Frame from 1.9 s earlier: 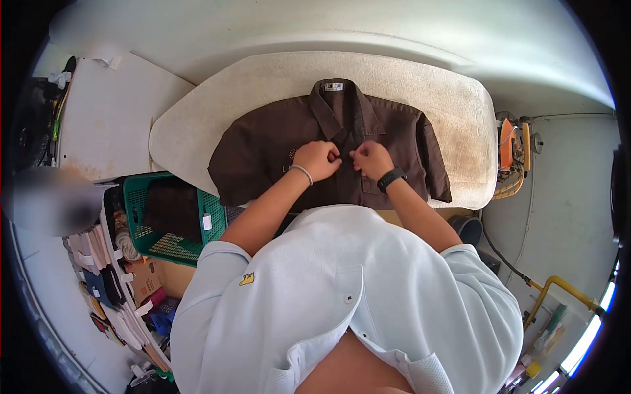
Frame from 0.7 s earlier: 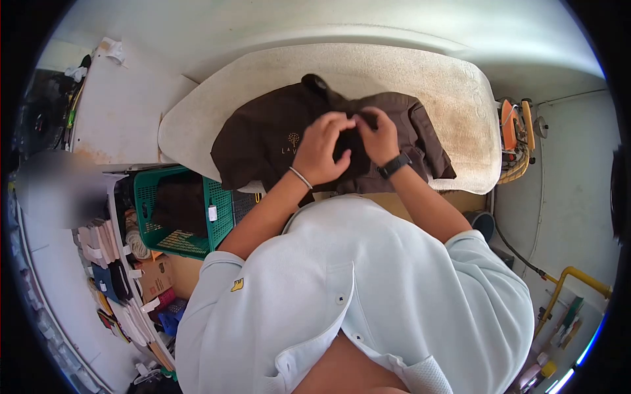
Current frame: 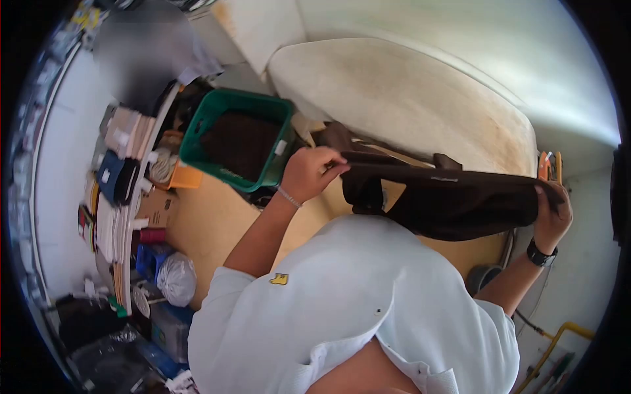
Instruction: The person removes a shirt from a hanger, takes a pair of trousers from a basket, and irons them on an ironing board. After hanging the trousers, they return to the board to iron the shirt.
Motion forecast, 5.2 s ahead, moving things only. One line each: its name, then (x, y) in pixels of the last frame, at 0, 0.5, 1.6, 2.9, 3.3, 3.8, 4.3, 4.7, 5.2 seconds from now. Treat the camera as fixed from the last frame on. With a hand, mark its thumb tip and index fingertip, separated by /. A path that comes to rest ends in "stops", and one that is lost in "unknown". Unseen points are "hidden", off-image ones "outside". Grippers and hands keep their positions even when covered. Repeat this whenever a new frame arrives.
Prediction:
dark brown short-sleeved shirt: (434, 202) (387, 194) (402, 156) (417, 158) (401, 150) (401, 150) (401, 150) (405, 147) (410, 140)
orange steam iron: (548, 167) (548, 167) (545, 164) (440, 84) (398, 65) (424, 74) (500, 124) (527, 196) (544, 170)
left hand: (346, 163)/(339, 158) (300, 123)/(303, 119) (395, 58)/(386, 61) (395, 56)/(389, 59) (331, 78)/(328, 80) (298, 131)/(297, 133) (363, 68)/(360, 67) (396, 70)/(384, 66) (413, 67)/(404, 57)
right hand: (540, 186)/(545, 180) (537, 240)/(537, 233) (550, 147)/(558, 149) (437, 74)/(440, 72) (390, 51)/(397, 52) (421, 62)/(425, 60) (502, 108)/(506, 113) (537, 182)/(541, 193) (551, 157)/(556, 163)

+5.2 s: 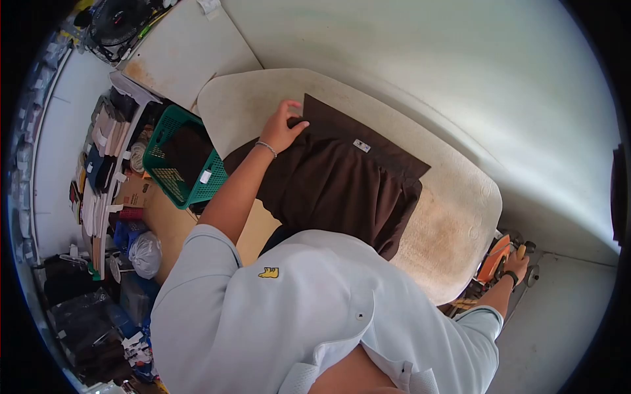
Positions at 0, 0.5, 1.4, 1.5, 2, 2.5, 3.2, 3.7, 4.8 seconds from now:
dark brown short-sleeved shirt: (333, 187) (334, 190) (310, 231) (318, 226) (348, 194) (344, 196) (337, 199) (337, 199) (346, 195)
left hand: (307, 122)/(299, 109) (296, 142)/(297, 136) (157, 183)/(151, 177) (159, 157)/(155, 151) (365, 154)/(366, 152) (352, 177)/(354, 173) (351, 191)/(350, 188) (350, 194)/(350, 191) (335, 151)/(333, 140)
right hand: (515, 247)/(520, 255) (407, 181)/(419, 181) (372, 379)/(374, 384) (391, 378)/(398, 384) (365, 179)/(375, 173) (374, 206)/(380, 203) (356, 197)/(357, 196) (355, 198)/(355, 196) (397, 186)/(403, 187)

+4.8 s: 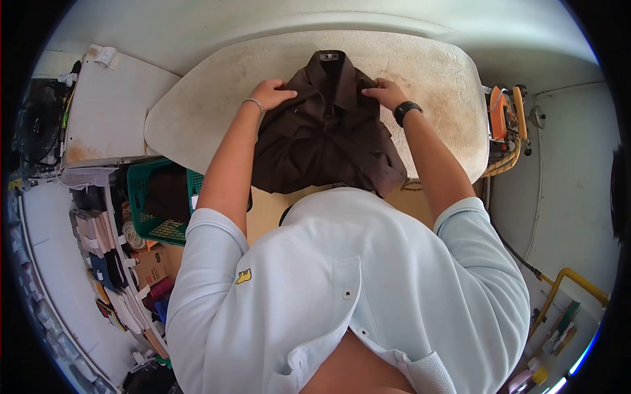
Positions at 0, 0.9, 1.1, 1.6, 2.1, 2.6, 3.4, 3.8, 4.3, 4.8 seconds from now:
dark brown short-sleeved shirt: (327, 136) (305, 159) (306, 163) (289, 195) (316, 125) (286, 112) (313, 122) (320, 135) (292, 121) (292, 121)
left hand: (289, 95)/(282, 88) (132, 214)/(114, 215) (117, 216)/(110, 209) (106, 222)/(105, 215) (310, 89)/(310, 82) (360, 150)/(367, 113) (354, 62)/(352, 56) (362, 79)/(365, 53) (358, 147)/(374, 112) (369, 162)/(376, 141)
right hand: (366, 90)/(371, 88) (442, 272)/(476, 274) (457, 262)/(485, 273) (422, 281)/(460, 288) (412, 79)/(419, 71) (409, 107)/(419, 111) (433, 97)/(446, 99) (403, 97)/(423, 82) (399, 126)/(421, 100) (515, 106)/(512, 107)

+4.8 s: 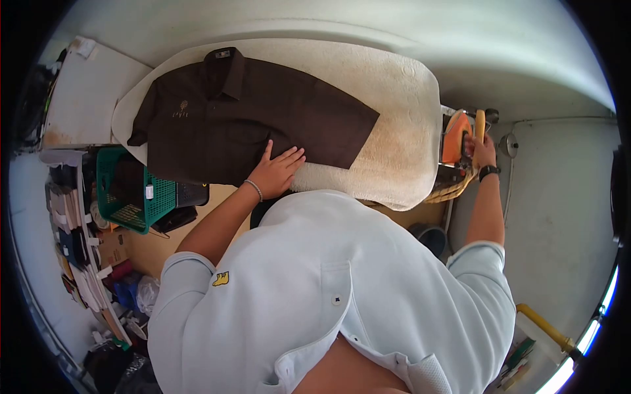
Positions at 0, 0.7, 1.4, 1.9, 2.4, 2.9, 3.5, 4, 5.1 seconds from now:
dark brown short-sleeved shirt: (242, 118) (242, 118) (242, 118) (242, 118) (242, 118) (242, 118) (226, 135) (176, 223) (208, 112)
orange steam iron: (460, 138) (317, 94) (360, 135) (311, 89) (307, 142) (378, 152) (404, 142) (411, 144) (411, 144)
left hand: (292, 176)/(302, 155) (202, 233)/(197, 224) (213, 247)/(210, 241) (205, 247)/(203, 242) (179, 222)/(179, 218) (266, 83)/(277, 73) (199, 145)/(201, 131) (98, 331)/(102, 320) (235, 143)/(231, 121)
right hand: (476, 131)/(473, 131) (316, 82)/(321, 77) (365, 131)/(369, 124) (310, 73)/(317, 72) (308, 135)/(310, 122) (389, 142)/(400, 137) (396, 129)/(416, 106) (201, 169)/(184, 166) (300, 107)/(312, 106)

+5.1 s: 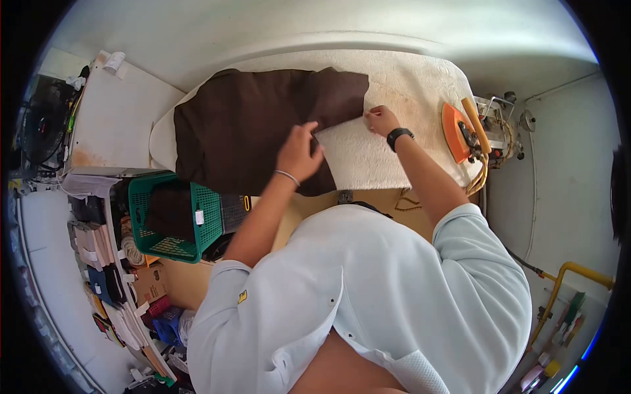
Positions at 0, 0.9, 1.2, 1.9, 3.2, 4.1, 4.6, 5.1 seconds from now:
dark brown short-sleeved shirt: (258, 128) (260, 130) (277, 138) (266, 130) stops
orange steam iron: (461, 133) (461, 133) (461, 133) (461, 133) (461, 133) (461, 133) (445, 137) (346, 146)
left hand: (320, 144)/(315, 123) (310, 151)/(325, 131) (295, 79)/(295, 75) (313, 118)/(317, 91) (358, 129)/(352, 101) (361, 152)/(364, 121) (320, 161)/(315, 144) (295, 160)/(287, 156)
right hand: (364, 110)/(371, 109) (379, 122)/(385, 112) (377, 102)/(376, 97) (348, 136)/(360, 109) (362, 89)/(359, 83) (411, 107)/(425, 84) (444, 117)/(455, 122) (343, 146)/(345, 129)

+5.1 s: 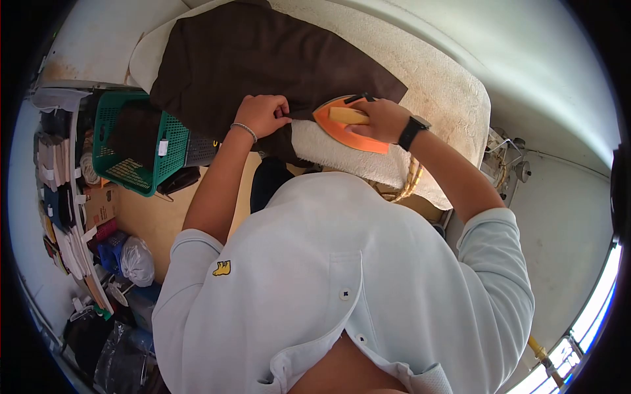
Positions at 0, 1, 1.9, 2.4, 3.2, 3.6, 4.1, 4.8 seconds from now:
dark brown short-sleeved shirt: (261, 71) (261, 71) (261, 71) (261, 71) (284, 82) (272, 99) (219, 142) (176, 219)
orange steam iron: (350, 123) (388, 110) (355, 108) (345, 86) (487, 172) (496, 158) (499, 166) (499, 166)
left hand: (288, 118)/(281, 111) (245, 95)/(253, 70) (245, 96)/(253, 71) unknown
right hand: (350, 125)/(356, 106) (400, 92)/(410, 109) (366, 93)/(381, 109) (351, 72)/(366, 75) (506, 161)/(498, 174) (509, 149)/(513, 158) (343, 107)/(348, 76) (293, 165)/(308, 156)

